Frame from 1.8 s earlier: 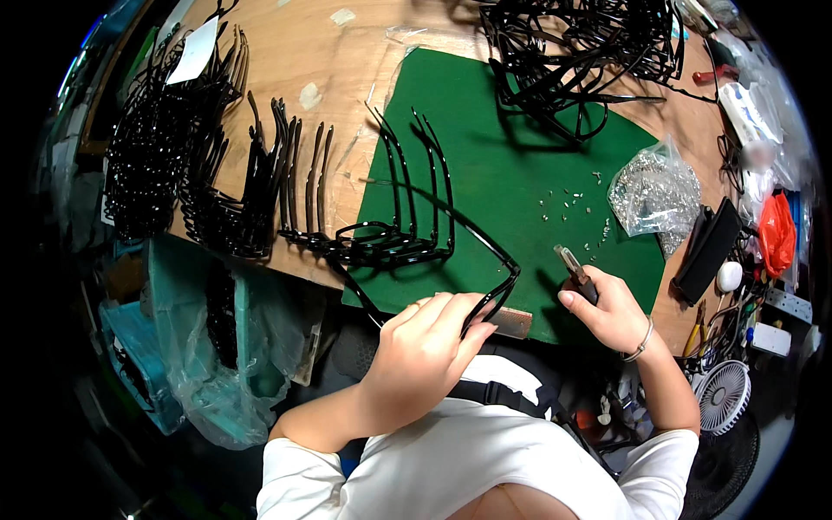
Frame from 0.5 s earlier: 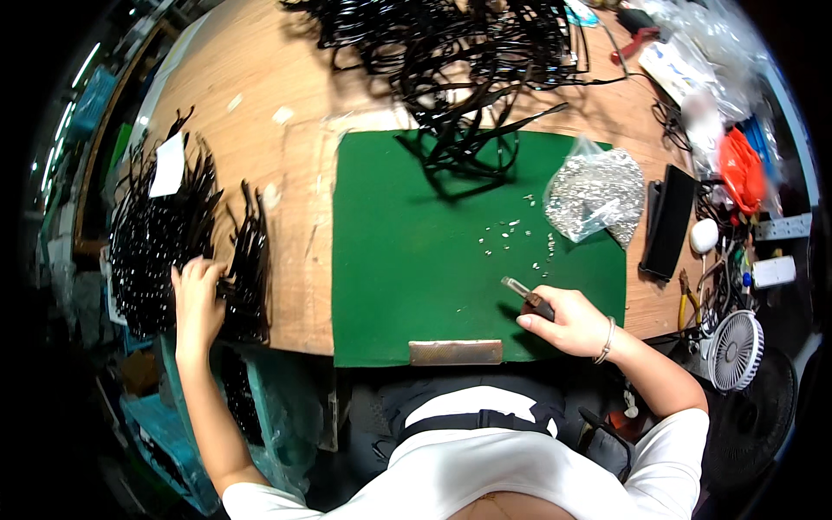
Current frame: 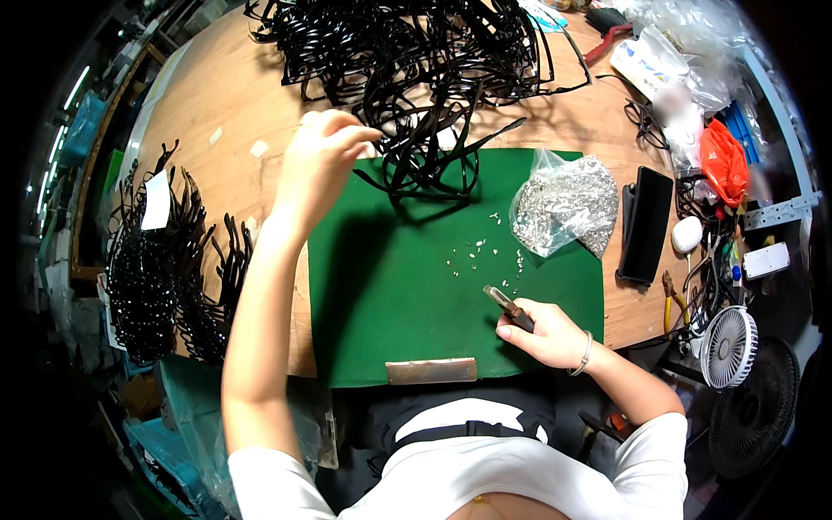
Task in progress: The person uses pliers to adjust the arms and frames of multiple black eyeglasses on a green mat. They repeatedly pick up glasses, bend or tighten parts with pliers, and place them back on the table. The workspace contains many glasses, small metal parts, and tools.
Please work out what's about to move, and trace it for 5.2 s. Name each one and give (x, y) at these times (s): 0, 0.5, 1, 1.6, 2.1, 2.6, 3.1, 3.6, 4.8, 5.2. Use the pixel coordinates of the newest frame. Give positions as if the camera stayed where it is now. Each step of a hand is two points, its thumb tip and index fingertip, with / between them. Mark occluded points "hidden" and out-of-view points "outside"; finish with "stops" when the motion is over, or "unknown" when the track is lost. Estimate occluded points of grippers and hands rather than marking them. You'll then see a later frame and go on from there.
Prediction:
rusty flat-nose pliers: (511, 309) (508, 326) (536, 311) (521, 294) (513, 318) (520, 320) (509, 318) (497, 330) (488, 396) (489, 387)
black eyeglass frame: (397, 136) (275, 144) (300, 320) (428, 284) (430, 289) (435, 292) (445, 283) (441, 294) (435, 307) (442, 306)
left hand: (359, 146)/(371, 135) (253, 157)/(262, 112) (325, 353)/(326, 337) (463, 388)/(401, 303) (479, 359)/(407, 300) (481, 359)/(420, 309) (487, 369)/(424, 297) (479, 388)/(413, 301) (459, 406)/(405, 308) (465, 396)/(415, 309)
right hand: (502, 333)/(506, 326) (507, 343)/(511, 326) (539, 325)/(543, 298) (523, 312)/(527, 300) (483, 343)/(485, 344) (484, 347)/(487, 341) (481, 356)/(491, 358) (476, 368)/(483, 372) (485, 420)/(502, 405) (486, 414)/(510, 398)

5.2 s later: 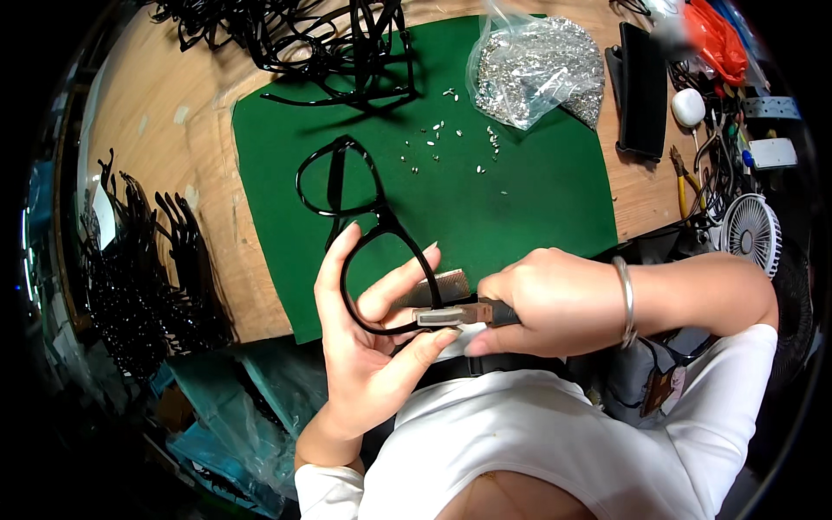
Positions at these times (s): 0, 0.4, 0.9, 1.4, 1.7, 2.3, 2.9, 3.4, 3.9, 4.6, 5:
rusty flat-nose pliers: (481, 312) (521, 259) (506, 188) (512, 206) (493, 229) (507, 167) (484, 167) (501, 206) (470, 195) (507, 246) (470, 230)
black eyeglass frame: (386, 217) (375, 248) (424, 301) (446, 303) (451, 285) (468, 244) (450, 263) (434, 300) (450, 292) (443, 352) (453, 349)
left hand: (447, 333)/(352, 231) (435, 333)/(355, 250) (414, 395)/(390, 277) (462, 335)/(430, 276) (476, 318)/(442, 263) (477, 280)/(454, 229) (458, 289)/(441, 250) (452, 323)/(417, 271) (472, 323)/(441, 260) (452, 365)/(446, 295) (467, 358)/(459, 289)
right hand: (483, 350)/(512, 321) (519, 278)/(523, 259) (521, 205)/(522, 191) (501, 232)/(508, 218) (453, 263)/(461, 259) (481, 204)/(483, 202) (502, 184)/(503, 165) (472, 237)/(480, 226) (441, 249)/(452, 255) (491, 289)/(503, 286) (450, 284)/(467, 280)

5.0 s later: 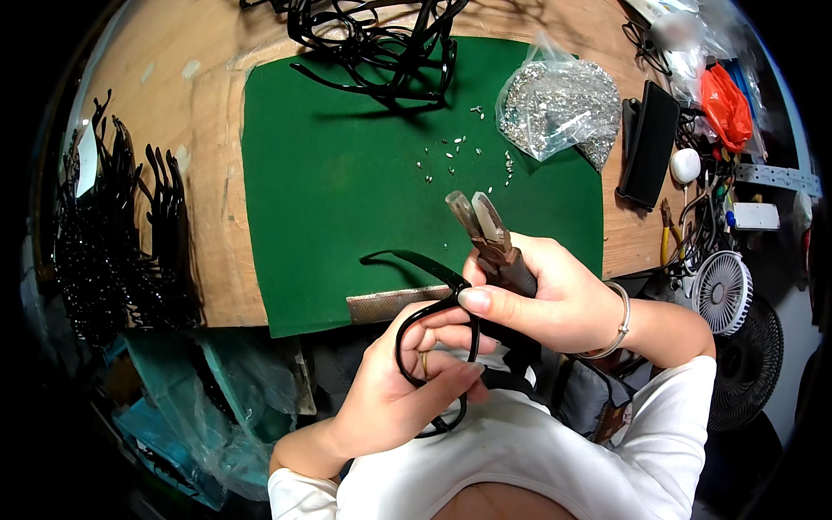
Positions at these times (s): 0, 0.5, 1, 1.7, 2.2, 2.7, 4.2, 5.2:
rusty flat-nose pliers: (495, 248) (515, 252) (492, 315) (496, 245) (492, 238) (491, 233) (450, 235) (541, 266)
black eyeglass frame: (449, 363) (438, 367) (426, 371) (414, 358) (277, 218) (284, 255) stops
tangled bunch of black eyeglass frames: (389, 57) (389, 57) (389, 57) (389, 57) (389, 57) (378, 33) (329, 41) (331, 80)
left hand: (466, 373)/(466, 304) (455, 377)/(457, 307) (448, 381)/(454, 320) (448, 375)/(440, 303) (321, 214)/(315, 173) (468, 13)/outside (221, 81)/outside (495, 314)/(407, 224)
right hand: (470, 298)/(481, 296) (490, 302)/(493, 293) (489, 349)/(503, 333) (489, 268)/(501, 248) (489, 258)/(495, 241) (485, 255)/(496, 241) (471, 252)/(471, 236) (502, 297)/(503, 291)

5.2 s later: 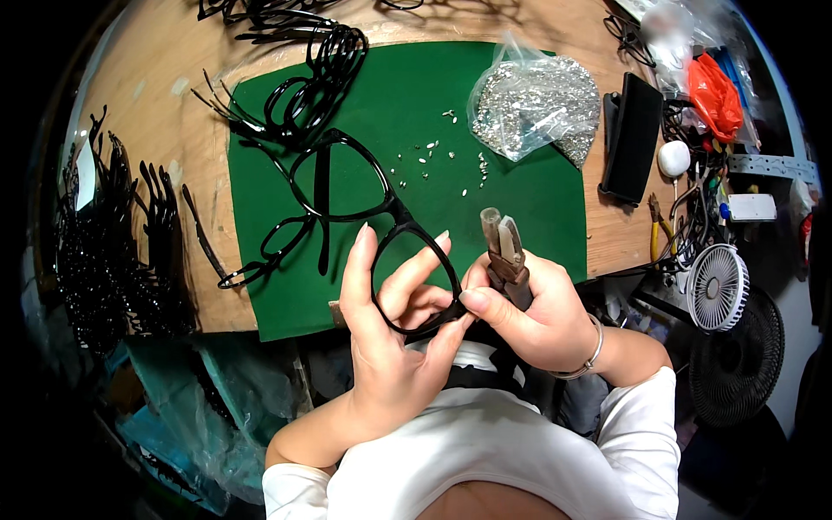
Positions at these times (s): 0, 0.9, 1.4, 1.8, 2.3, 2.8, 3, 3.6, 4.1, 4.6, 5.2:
rusty flat-nose pliers: (507, 266) (482, 331) (460, 333) (469, 236) (471, 185) (486, 242) (476, 237) (463, 223) (480, 312) (478, 304) (459, 203)
black eyeglass frame: (398, 212) (391, 232) (401, 236) (399, 212) (374, 261) (399, 297) (412, 297) (406, 357) (408, 367) (418, 367) (423, 331)
left hand: (466, 315)/(368, 230) (434, 351)/(354, 235) (430, 339)/(359, 240) (434, 319)/(362, 218) (411, 347)/(339, 253) (423, 338)/(398, 282) (443, 335)/(409, 270) (433, 368)/(424, 284) (422, 379)/(435, 314) (435, 376)/(437, 309) (443, 382)/(455, 328)
right hand: (468, 298)/(471, 292) (474, 366)/(483, 350) (456, 354)/(490, 334) (473, 255)/(476, 209) (481, 204)/(484, 187) (448, 265)/(458, 254) (427, 275)/(436, 266) (442, 285)/(444, 288) (473, 347)/(479, 326) (476, 339)/(501, 321) (435, 246)/(448, 223)

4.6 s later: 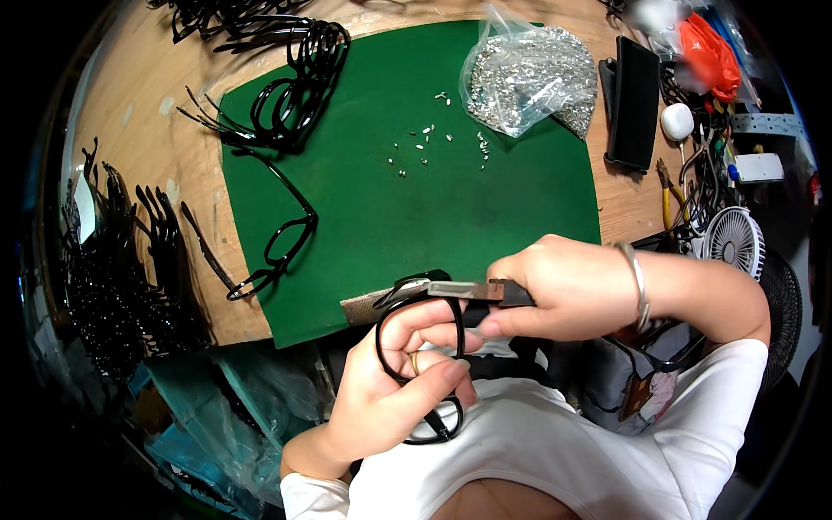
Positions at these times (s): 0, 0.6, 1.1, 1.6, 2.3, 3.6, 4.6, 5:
rusty flat-nose pliers: (491, 291) (462, 187) (466, 192) (494, 223) (498, 220) (549, 200) (503, 235) (501, 241)
black eyeglass frame: (433, 364) (437, 324) (267, 257) (264, 280) stops
black eyeglass frame: hidden hidden hidden (284, 108) (253, 211) (436, 170) (418, 181) (416, 188)
left hand: (452, 371)/(449, 301) (462, 375)/(469, 319) (288, 256)/(269, 239) (285, 84)/(278, 114) (310, 342)/(231, 199) (503, 267)/(411, 185) (485, 317)/(374, 197) (479, 324)/(376, 204)
right hand: (492, 329)/(517, 307) (441, 234)/(453, 209) (456, 232)/(464, 218) (475, 252)/(480, 235) (515, 225)/(504, 184) (509, 250)/(509, 242) (472, 296)/(479, 293) (472, 302)/(472, 295)

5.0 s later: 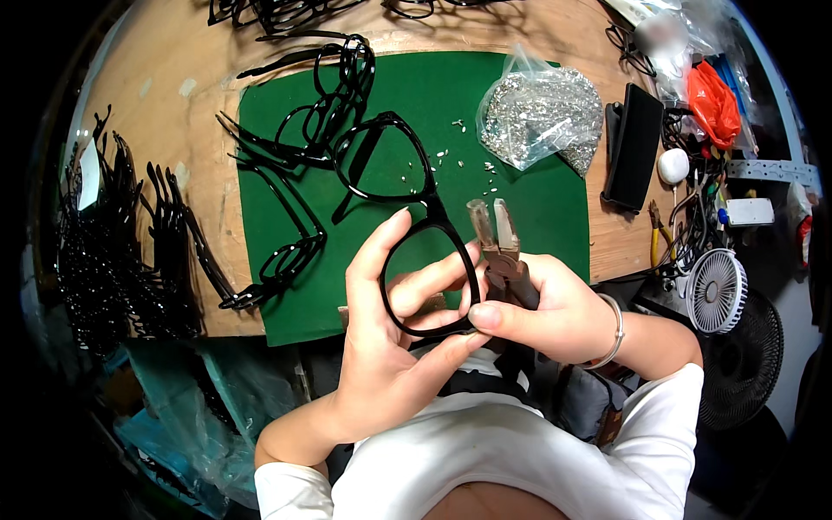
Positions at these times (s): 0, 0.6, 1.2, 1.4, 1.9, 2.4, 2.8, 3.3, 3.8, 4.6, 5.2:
rusty flat-nose pliers: (504, 263) (481, 337) (498, 260) (484, 190) (498, 245) (493, 223) (492, 225) (496, 228) (491, 320) (480, 241) (464, 250)
black eyeglass frame: (434, 207) (428, 225) (411, 271) (433, 287) (441, 302) (445, 312) (442, 350) (440, 349) (425, 371) (425, 369) (289, 250)
left hand: (477, 336)/(396, 217) (458, 349)/(384, 221) (442, 368)/(382, 267) (456, 366)/(405, 277) (455, 339)/(438, 288) (463, 351)/(450, 276) (458, 367)/(448, 285) (454, 362)/(445, 286) (438, 384)/(447, 323) (445, 376)/(443, 307) (299, 255)/(280, 234)
right hand: (475, 314)/(473, 309) (477, 368)/(505, 348) (496, 275)/(505, 258) (496, 209)/(498, 194) (467, 280)/(473, 266) (460, 270)/(465, 283) (465, 274)/(465, 283) (464, 282)/(465, 279) (486, 352)/(493, 338) (474, 273)/(483, 253) (453, 278)/(460, 260)

